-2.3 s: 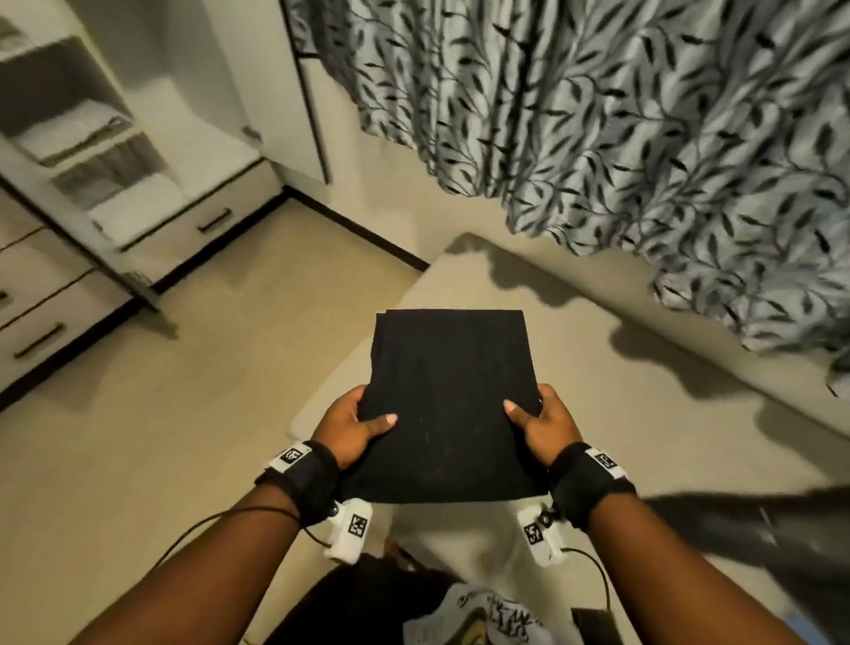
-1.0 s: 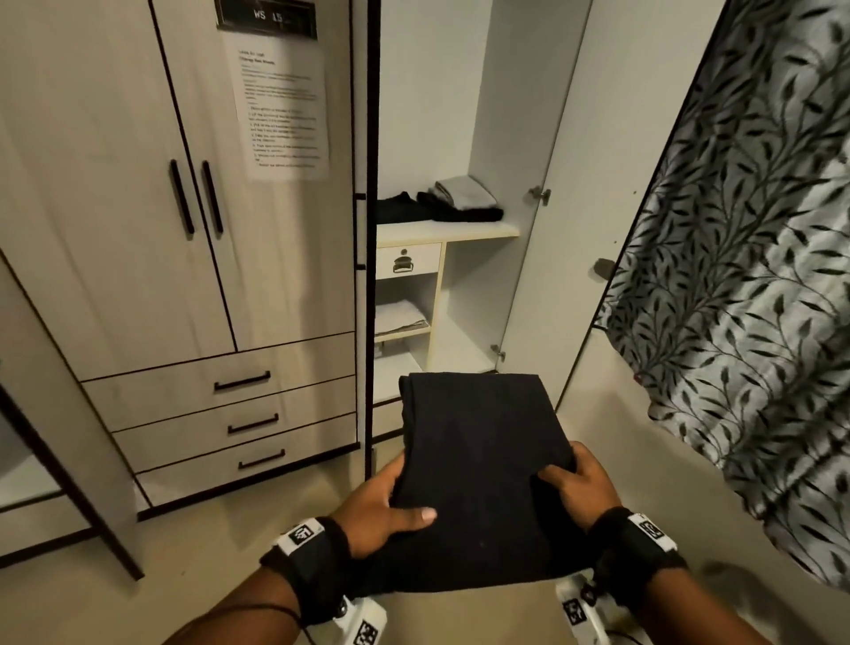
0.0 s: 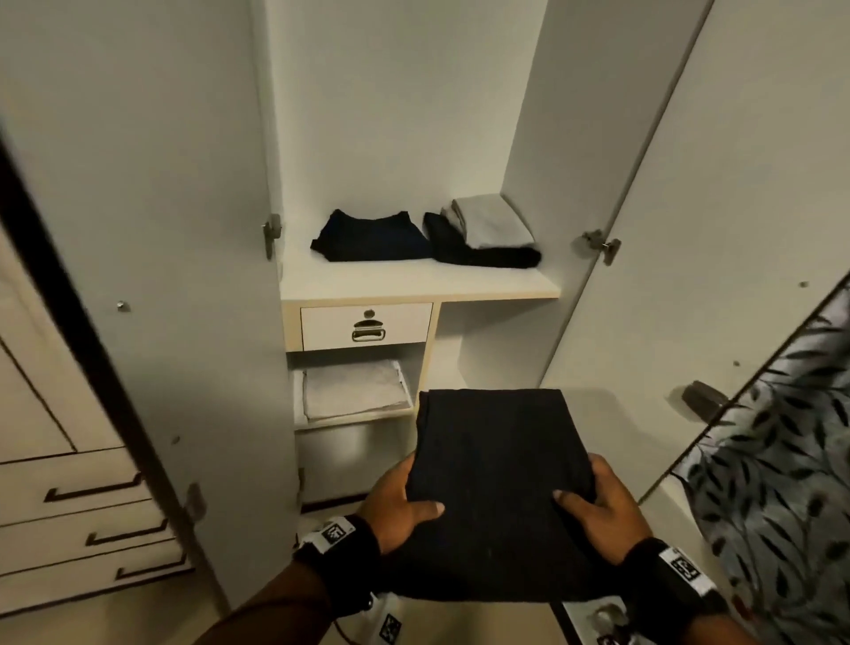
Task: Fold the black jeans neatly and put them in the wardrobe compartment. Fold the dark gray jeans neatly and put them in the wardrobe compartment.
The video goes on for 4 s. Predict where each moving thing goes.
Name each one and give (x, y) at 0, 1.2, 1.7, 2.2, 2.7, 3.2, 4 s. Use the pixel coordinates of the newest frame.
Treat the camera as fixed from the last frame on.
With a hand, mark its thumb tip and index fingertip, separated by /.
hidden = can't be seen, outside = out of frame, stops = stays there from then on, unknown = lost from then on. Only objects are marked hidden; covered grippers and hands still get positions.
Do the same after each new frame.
black jeans: (495, 492) (369, 237) (373, 228) (367, 229) (367, 229) (367, 229) hidden
left hand: (450, 507)/(444, 455) (345, 237)/(339, 226) (387, 258)/(372, 240) (408, 313)/(395, 279) (412, 327)/(399, 297) (486, 467)/(474, 455) outside
right hand: (555, 492)/(564, 462) (408, 234)/(410, 229) (397, 261)/(392, 236) (396, 311)/(393, 276) (409, 327)/(413, 300) (498, 424)/(503, 425) outside

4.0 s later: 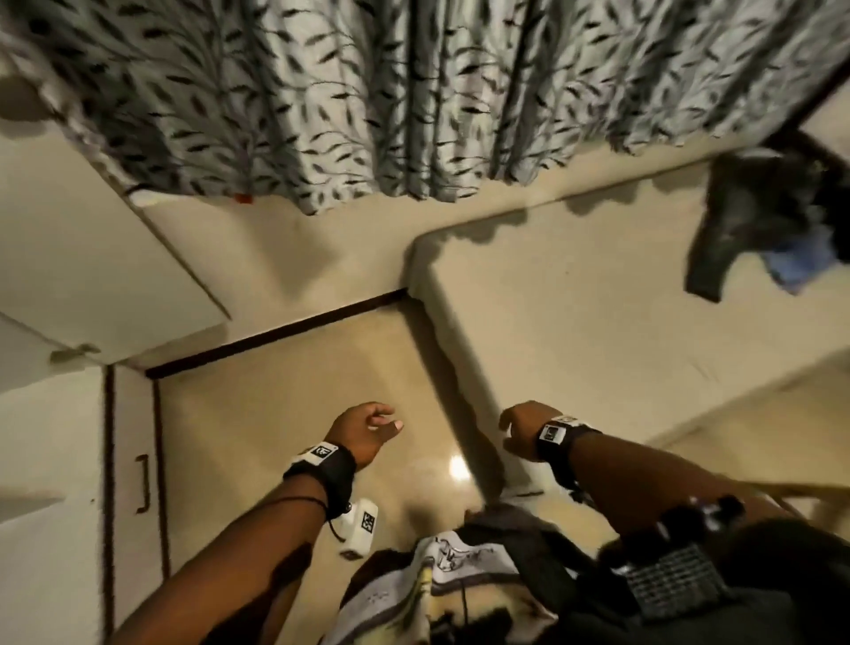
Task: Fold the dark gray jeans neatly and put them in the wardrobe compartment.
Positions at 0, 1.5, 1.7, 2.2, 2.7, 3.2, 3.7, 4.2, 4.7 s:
dark gray distressed jeans: (741, 210) (741, 210) (741, 210) (741, 210) (741, 210) (775, 209) (730, 309) (754, 277) (701, 320)
left hand: (400, 430)/(395, 419) outside outside/(840, 345) (798, 289)/(781, 296) (753, 312)/(745, 315) (764, 251)/(763, 272) (831, 290)/(825, 285) (763, 196)/(711, 231) (696, 301)/(674, 311)
right hand: (501, 436)/(502, 423) outside outside (812, 324)/(804, 322) (723, 311)/(715, 307) (793, 228)/(813, 228) (792, 250)/(800, 275) outside outside

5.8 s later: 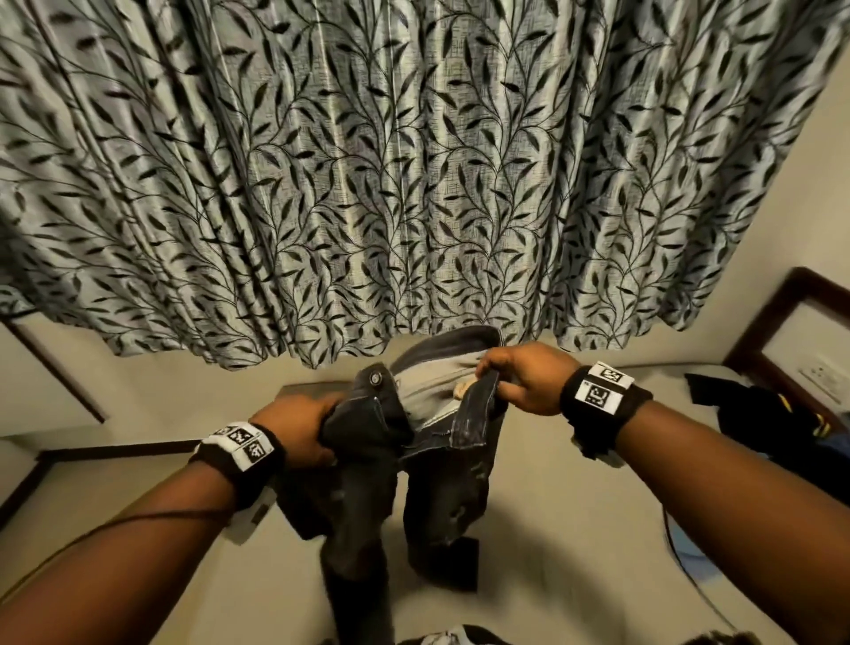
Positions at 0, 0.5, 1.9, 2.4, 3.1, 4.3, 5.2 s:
dark gray distressed jeans: (405, 472) (416, 496) (410, 335) (406, 316) (402, 364) (466, 376) (442, 342)
left hand: (337, 457)/(351, 411) (355, 510)/(369, 457) (313, 158)/(296, 179) (309, 201)/(293, 193) (285, 231)/(275, 190) (431, 270)/(429, 231) (437, 149)/(410, 175)
right hand: (495, 384)/(475, 371) (500, 387)/(511, 376) (511, 164)/(525, 159) (486, 206)/(509, 186) (491, 207)/(479, 196) (525, 197)/(508, 192) (438, 153)/(457, 137)

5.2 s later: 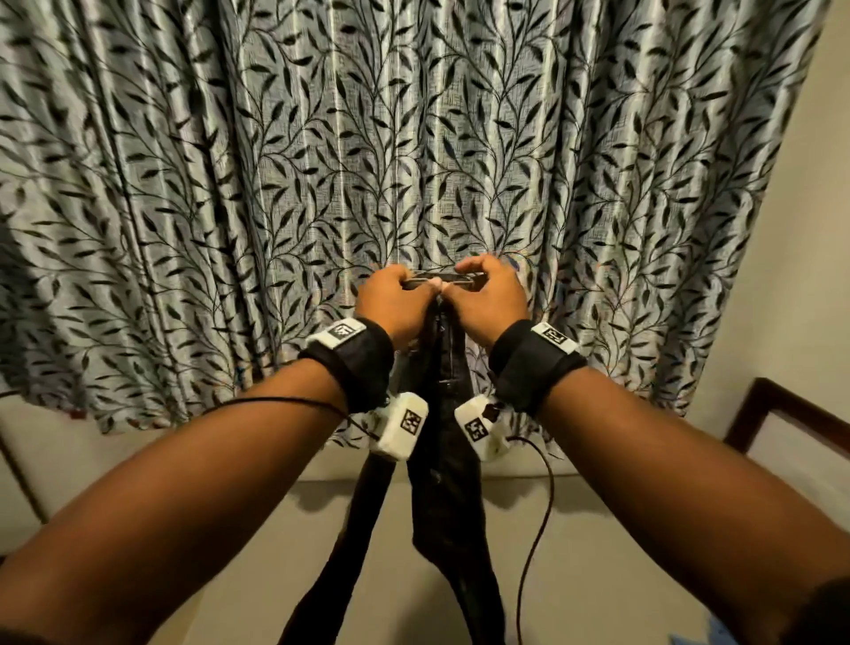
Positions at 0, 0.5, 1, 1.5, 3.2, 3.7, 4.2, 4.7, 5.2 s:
dark gray distressed jeans: (436, 446) (416, 447) (456, 444) (426, 492) hidden outside stops
left hand: (438, 279)/(415, 298) (394, 325)/(338, 271) (449, 358)/(434, 339) (394, 513)/(378, 438) unknown
right hand: (438, 282)/(455, 270) (449, 317)/(449, 262) (483, 365)/(494, 331) (478, 379)/(485, 373) unknown

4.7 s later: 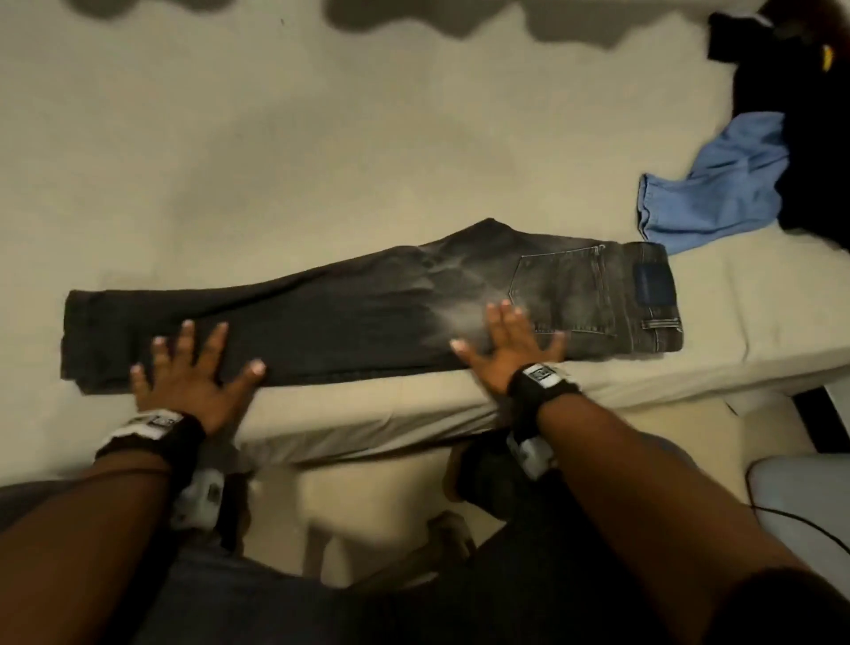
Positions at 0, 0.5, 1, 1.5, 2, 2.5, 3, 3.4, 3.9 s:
dark gray distressed jeans: (392, 313) (392, 313) (392, 313) (413, 304) (466, 315) (502, 297) (509, 296) (442, 340) (442, 336)
left hand: (259, 365)/(214, 325) (217, 331)/(203, 319) (264, 335)/(196, 276) (130, 330)/(43, 354) (324, 333)/(326, 282) (359, 317)/(335, 288) (383, 296)/(372, 311) (278, 369)/(250, 350) (359, 389)/(339, 335)
right hand: (452, 352)/(485, 306) (398, 337)/(427, 281) (382, 295)/(432, 231) (363, 356)/(378, 278) (372, 272)/(357, 287) (525, 298)/(528, 300) (528, 313)/(547, 314) (469, 324)/(481, 317) (474, 321)/(511, 291)

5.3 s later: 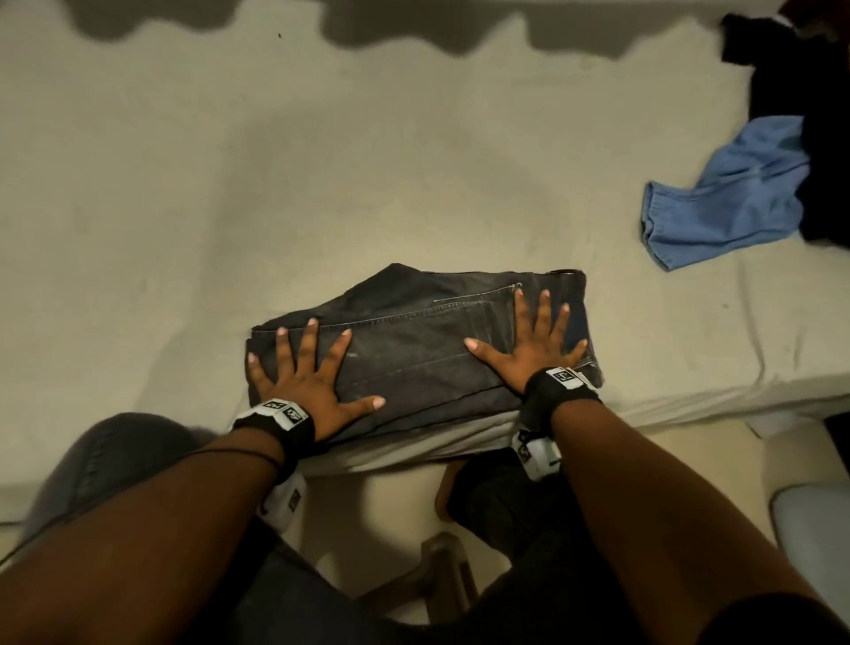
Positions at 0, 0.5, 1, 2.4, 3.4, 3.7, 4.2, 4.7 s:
dark gray distressed jeans: (422, 352) (422, 352) (439, 360) (341, 312) (334, 356) (346, 359) stops
left hand: (383, 396)/(346, 331) (330, 384)/(267, 334) (330, 355)/(328, 372) (244, 368)/(169, 297) (251, 393)/(232, 393) (263, 418)/(240, 455) (281, 477)/(259, 445) (268, 377)/(266, 384)
right hand: (469, 341)/(521, 291) (397, 406)/(407, 333) (304, 472)/(331, 370) (448, 271)/(459, 249) (359, 444)/(383, 442) (413, 407)/(439, 419) (410, 430)/(444, 432) (413, 359)/(419, 367)

